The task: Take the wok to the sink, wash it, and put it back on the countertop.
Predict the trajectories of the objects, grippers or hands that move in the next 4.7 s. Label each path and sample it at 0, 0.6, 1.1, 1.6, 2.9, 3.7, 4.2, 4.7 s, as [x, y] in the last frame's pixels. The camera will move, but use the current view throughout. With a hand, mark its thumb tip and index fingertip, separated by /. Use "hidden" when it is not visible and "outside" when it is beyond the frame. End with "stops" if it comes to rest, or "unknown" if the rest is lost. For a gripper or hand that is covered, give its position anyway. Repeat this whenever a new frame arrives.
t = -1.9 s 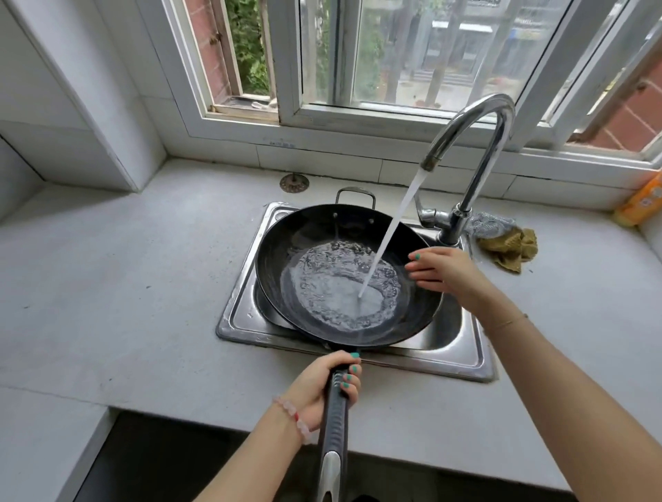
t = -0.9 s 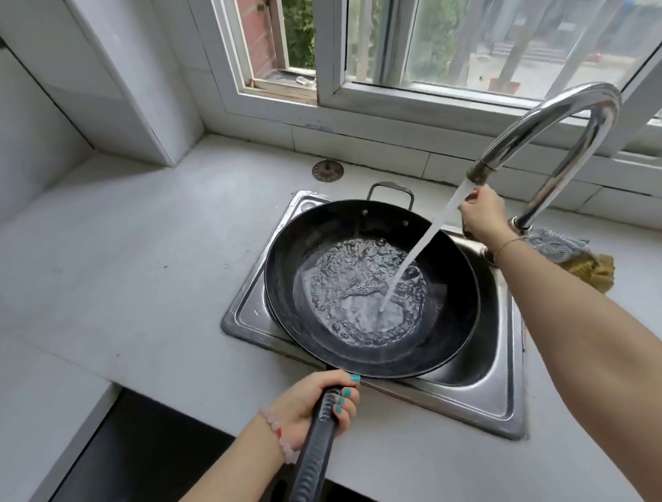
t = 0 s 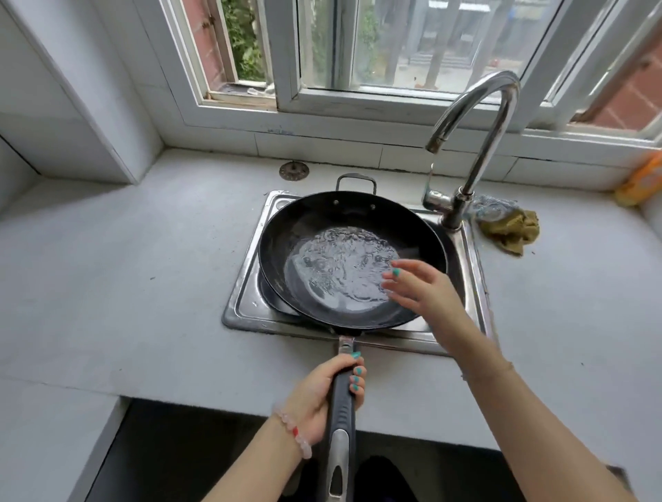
black wok with long handle: [353, 262] [342, 267] [347, 267] [349, 242] [299, 204] [315, 157] [348, 168] [325, 148]
left hand: [365, 359]/[365, 365] [365, 375]/[358, 394] [363, 376]/[355, 400] [350, 386]/[347, 408] [312, 360]/[305, 379] [299, 339]/[284, 336] [312, 344]/[296, 342] [314, 350]/[302, 353]
right hand: [391, 274]/[388, 267] [331, 335]/[320, 359] [319, 332]/[340, 340] [310, 338]/[328, 347] [265, 300]/[304, 306] unknown

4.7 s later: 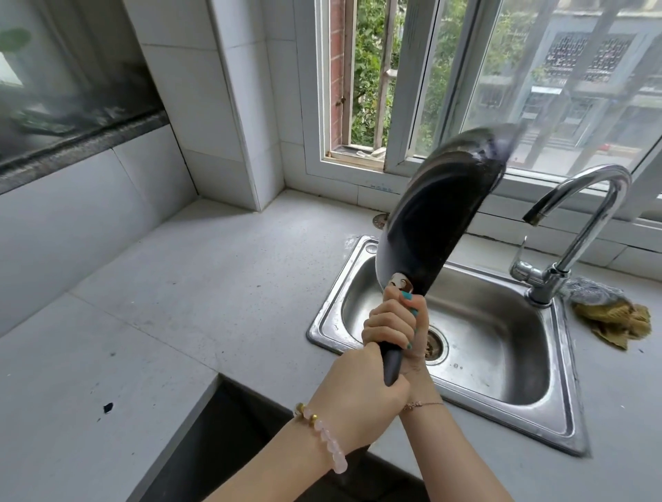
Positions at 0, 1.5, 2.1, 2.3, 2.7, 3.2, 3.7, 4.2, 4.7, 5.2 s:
black wok with long handle: [443, 207] [439, 301] [537, 420] outside hidden hidden hidden hidden hidden hidden
left hand: [402, 367]/[390, 367] [415, 459]/[409, 459] outside outside unknown

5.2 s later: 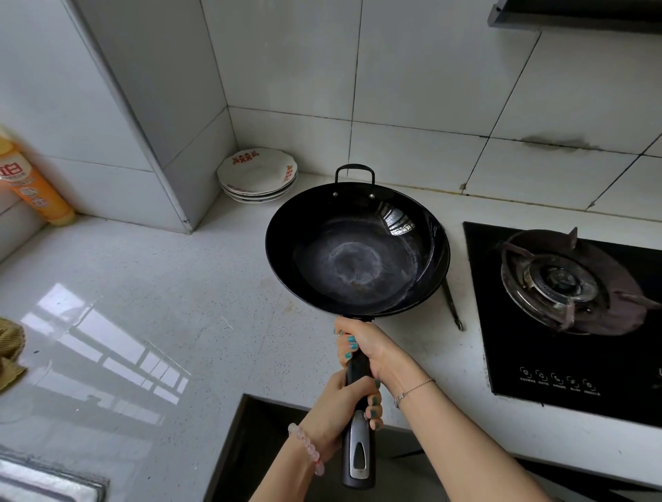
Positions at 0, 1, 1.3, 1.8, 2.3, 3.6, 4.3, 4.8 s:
black wok with long handle: [358, 250] [358, 253] [358, 252] [361, 252] [361, 253] [386, 241] [424, 235] [424, 235]
metal spatula: [448, 296] [448, 296] [448, 296] [452, 266] [455, 260] [546, 238] [517, 257] [417, 276]
left hand: [382, 393]/[374, 384] [377, 378]/[371, 372] [379, 369]/[370, 362] [373, 370]/[368, 368] [371, 370]/[364, 366] [395, 349]/[393, 350] [433, 313]/[414, 312] [417, 294]/[417, 291]
right hand: [333, 335]/[352, 335] [383, 327]/[372, 337] [455, 316]/[455, 307] [447, 287]/[450, 279] [446, 280]/[448, 278] [529, 259]/[530, 257] [501, 294]/[509, 292] [413, 316]/[418, 313]

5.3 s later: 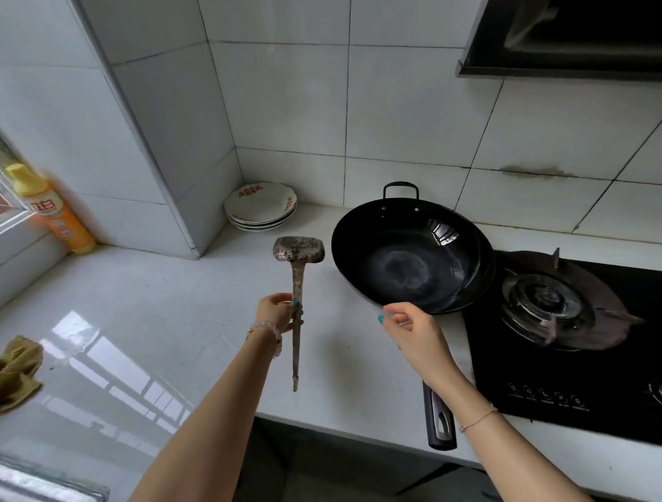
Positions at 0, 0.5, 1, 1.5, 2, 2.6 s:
left hand: [294, 308]/[297, 301] [296, 318]/[300, 314] [323, 323]/[314, 305] [454, 390]/[454, 416] [428, 376]/[430, 406] [422, 383]/[420, 408]
right hand: [381, 316]/[383, 307] [393, 305]/[396, 291] [416, 322]/[428, 289] [421, 324]/[408, 336] [407, 330]/[401, 334] [409, 333]/[397, 337]

